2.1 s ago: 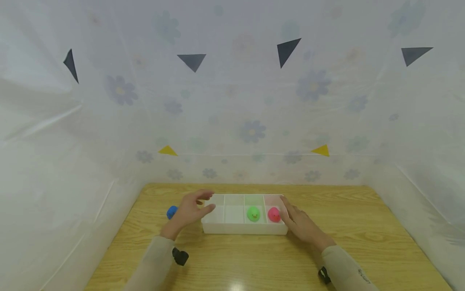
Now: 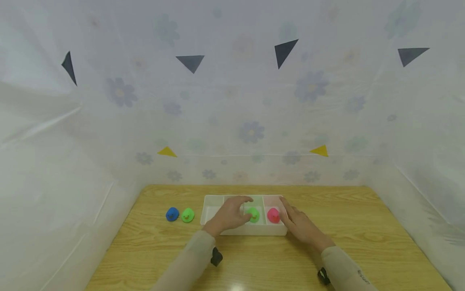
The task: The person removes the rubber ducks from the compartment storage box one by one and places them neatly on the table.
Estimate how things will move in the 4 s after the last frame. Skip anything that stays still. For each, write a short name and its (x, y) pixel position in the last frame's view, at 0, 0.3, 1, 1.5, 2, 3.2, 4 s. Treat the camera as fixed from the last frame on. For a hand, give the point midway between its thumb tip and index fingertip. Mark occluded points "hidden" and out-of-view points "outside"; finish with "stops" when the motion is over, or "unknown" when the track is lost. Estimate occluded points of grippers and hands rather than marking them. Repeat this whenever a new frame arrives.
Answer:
green rubber duck: (253, 215) (253, 215) (253, 215) (253, 215) (253, 215) (255, 215) (251, 205)
left hand: (255, 208) (255, 211) (256, 213) (257, 215) (257, 216) (259, 217) (256, 205)

